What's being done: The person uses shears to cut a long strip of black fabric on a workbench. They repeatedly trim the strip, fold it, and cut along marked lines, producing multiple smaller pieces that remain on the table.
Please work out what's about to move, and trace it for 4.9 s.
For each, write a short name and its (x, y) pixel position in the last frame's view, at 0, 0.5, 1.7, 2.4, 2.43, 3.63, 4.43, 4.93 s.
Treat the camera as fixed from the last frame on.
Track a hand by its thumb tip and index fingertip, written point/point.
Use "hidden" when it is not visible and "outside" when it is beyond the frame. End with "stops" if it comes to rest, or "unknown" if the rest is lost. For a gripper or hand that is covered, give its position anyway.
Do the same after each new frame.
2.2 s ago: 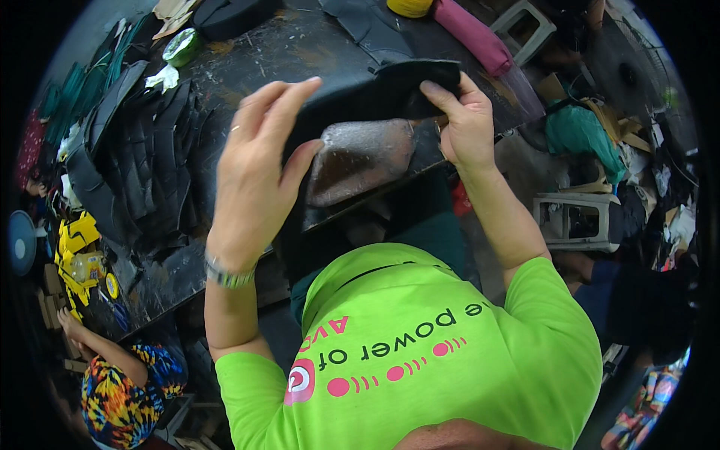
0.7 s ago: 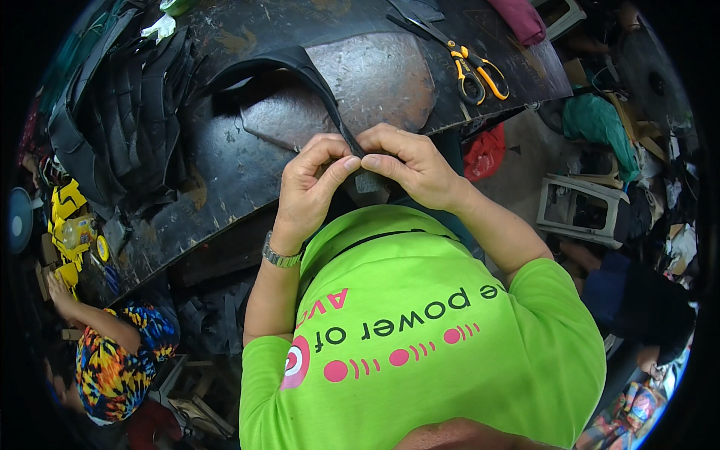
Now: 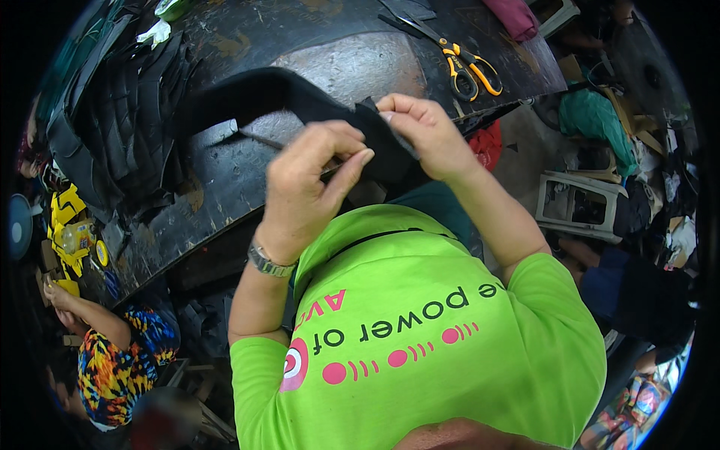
black fabric strip: (281, 92) (241, 184) (249, 178) (248, 189) (247, 190) (240, 196) (237, 198) (233, 197)
yellow and black shears: (449, 48) (449, 48) (449, 49) (452, 125) (449, 124) (433, 130) (425, 129) (418, 129)
left hand: (362, 154)/(355, 143) (350, 123)/(344, 104) (358, 133)/(358, 118) (349, 137)/(358, 125) (349, 136)/(357, 124) (335, 138)/(349, 81) (332, 130)/(342, 88) (336, 139)/(343, 76)
right hand: (382, 117)/(368, 119) (380, 118)/(379, 102) (467, 85)/(476, 68) (492, 150)/(493, 119) (489, 149)/(489, 118) (478, 154)/(472, 129) (468, 153)/(465, 133) (464, 153)/(459, 131)

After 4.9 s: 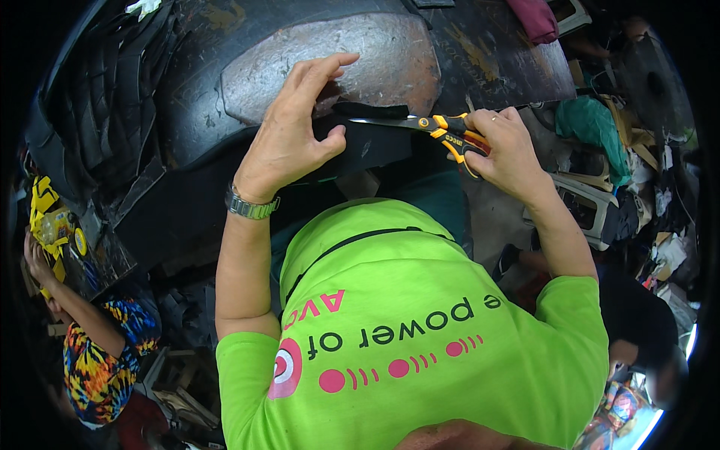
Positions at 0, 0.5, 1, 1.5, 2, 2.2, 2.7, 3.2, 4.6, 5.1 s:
yellow and black shears: (430, 124) (429, 127) (431, 127) (426, 130) (421, 128) (420, 128) (422, 130) (490, 61) hidden (498, 47)
left hand: (339, 127)/(356, 57) (334, 115)/(351, 69) (336, 112)/(349, 71) (339, 121)/(359, 49) (336, 122)/(358, 54) (338, 125)/(361, 55) (337, 124)/(360, 59) (334, 137)/(332, 91) unknown
right hand: (473, 152)/(471, 130) (467, 157)/(470, 134) (469, 155)/(470, 133) (463, 160)/(467, 139) (459, 158)/(464, 136) (459, 160)/(463, 137) (461, 158)/(463, 138) (498, 92)/(511, 92) outside (361, 152)/(338, 120)

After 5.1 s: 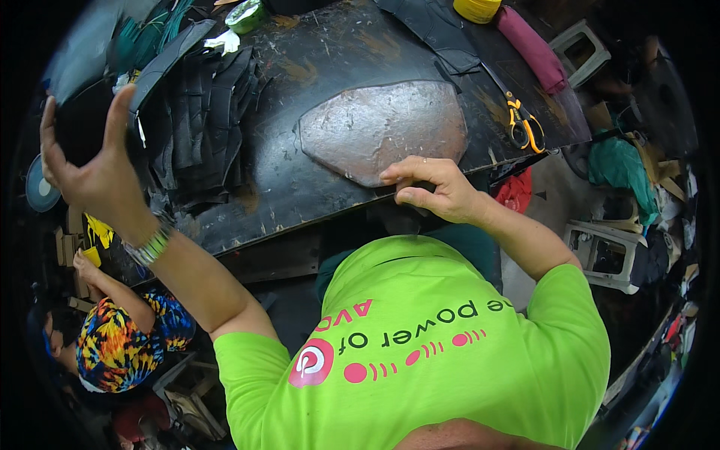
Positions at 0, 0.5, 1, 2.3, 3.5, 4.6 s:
black fabric strip: (84, 118) (362, 123) (358, 109) (334, 125) (339, 123) (328, 115)
left hand: (130, 94)/(76, 101) (348, 148)/(369, 139) (355, 180)/(353, 169) (385, 193)/(395, 198) (383, 191)/(393, 188) (384, 174)/(386, 162)
right hand: (400, 189)/(385, 165) (444, 122)/(417, 130) (421, 148)/(404, 119) (412, 189)/(415, 179) (397, 184)/(399, 173) (511, 129)/(519, 117)

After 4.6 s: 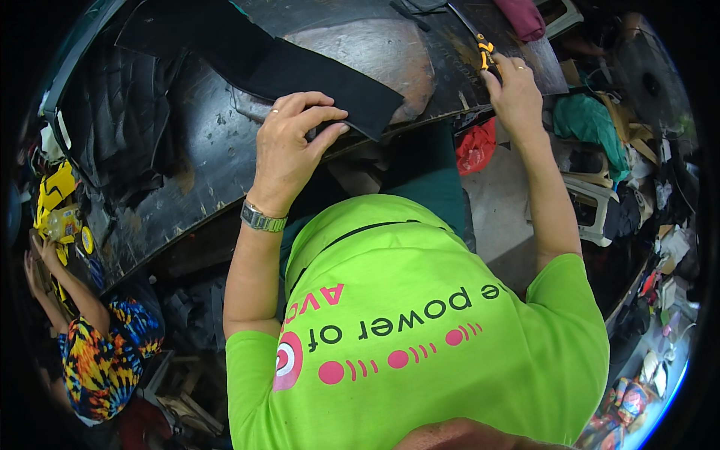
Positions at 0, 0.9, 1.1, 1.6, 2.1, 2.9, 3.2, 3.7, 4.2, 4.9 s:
yellow and black shears: (484, 45) (428, 182) (421, 166) (417, 161) (416, 164) (411, 163) (405, 159) (404, 162) (400, 158) (388, 155)
left hand: (336, 127)/(336, 114) (340, 129)/(340, 119) (336, 134)/(336, 123) (327, 148)/(332, 134) (331, 151)/(336, 137) stops
right hand: (482, 74)/(492, 61) (478, 192)/(420, 205) (462, 172)/(416, 197) (453, 169)/(416, 195) (451, 184)/(418, 199) (450, 172)/(422, 203) (444, 169)/(417, 201) (441, 175)/(410, 201) (436, 168)/(415, 200) (420, 171)/(395, 189)

